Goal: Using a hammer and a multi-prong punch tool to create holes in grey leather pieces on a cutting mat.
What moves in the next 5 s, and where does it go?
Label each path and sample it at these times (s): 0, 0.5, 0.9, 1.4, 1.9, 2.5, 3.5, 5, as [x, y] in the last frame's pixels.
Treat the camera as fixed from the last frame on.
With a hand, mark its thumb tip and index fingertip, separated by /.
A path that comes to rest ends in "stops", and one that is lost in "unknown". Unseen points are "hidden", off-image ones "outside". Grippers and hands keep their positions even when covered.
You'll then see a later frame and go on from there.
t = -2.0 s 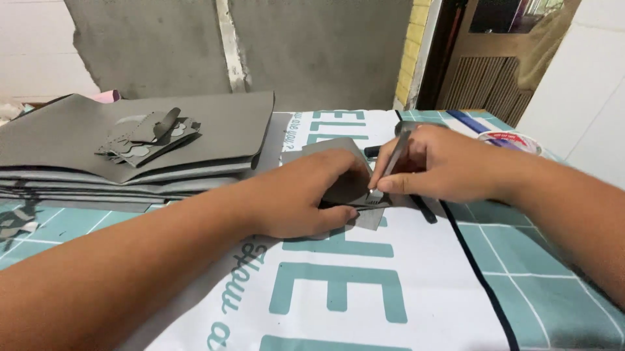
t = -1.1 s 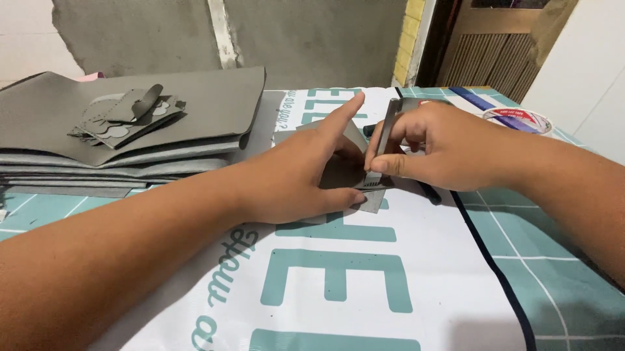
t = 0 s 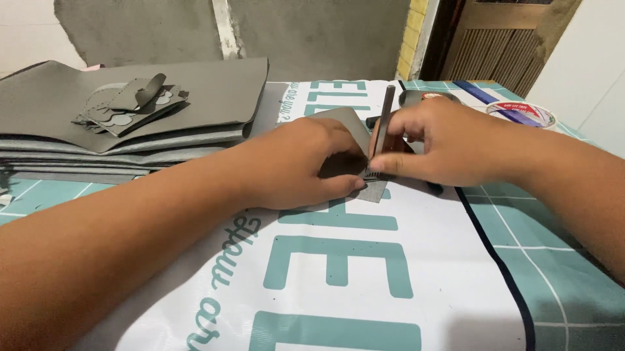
metal multi-prong punch: [381, 132] [382, 134] [381, 131] [385, 131] [385, 132] [391, 136] [403, 140] [373, 136]
left hand: [359, 186]/[361, 163] [359, 185]/[373, 163] [359, 184]/[368, 163] [358, 185]/[364, 161] [359, 183]/[355, 175] [330, 178]/[334, 183] [338, 171]/[349, 180] [340, 171]/[346, 181]

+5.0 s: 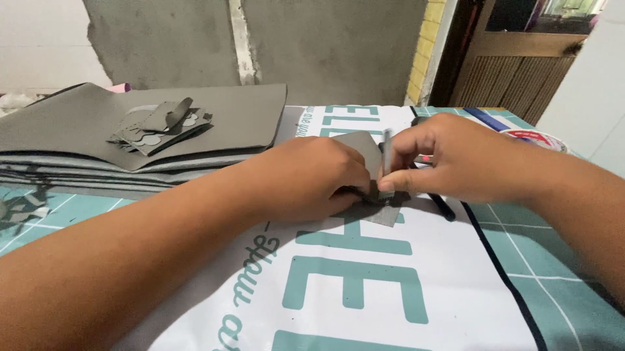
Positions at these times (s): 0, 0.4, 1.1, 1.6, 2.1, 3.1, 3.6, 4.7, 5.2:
metal multi-prong punch: [387, 163] [392, 160] [400, 161] [396, 154] [404, 137] [386, 156] [383, 154] [416, 124] [412, 130]
small grey leather piece: [362, 177] [366, 177] [371, 165] [373, 181] [376, 170] [370, 173] [361, 174] [377, 158] [376, 155]
left hand: [355, 196]/[360, 205] [354, 197]/[369, 205] [366, 166]/[362, 179] [363, 183]/[363, 179] [390, 185]/[372, 161] [381, 209]/[365, 187] [381, 220]/[364, 182] [379, 198]/[374, 166] [377, 175]/[377, 171]
right hand: [383, 186]/[395, 192] [385, 184]/[398, 193] [392, 190]/[399, 193] [391, 177]/[404, 183] [392, 154]/[395, 163] [383, 175]/[385, 179] [381, 175]/[382, 183] [401, 142]/[395, 149] [398, 147]/[390, 151]

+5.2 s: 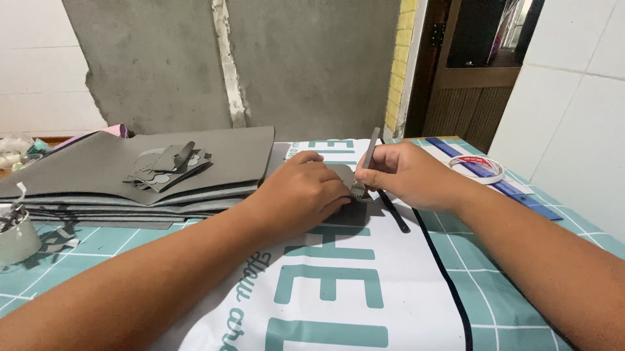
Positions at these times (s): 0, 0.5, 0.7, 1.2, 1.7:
metal multi-prong punch: [367, 163] [365, 168] [364, 168] [368, 162] [446, 142]
left hand: [344, 198]/[344, 195] [345, 204]/[346, 202] [343, 205]/[346, 205] [341, 204]/[343, 204] [337, 182]/[336, 182]
right hand: [358, 176]/[353, 179] [357, 179]/[354, 187] [357, 178]/[355, 185] [365, 165]/[359, 171] [440, 150]/[438, 153]

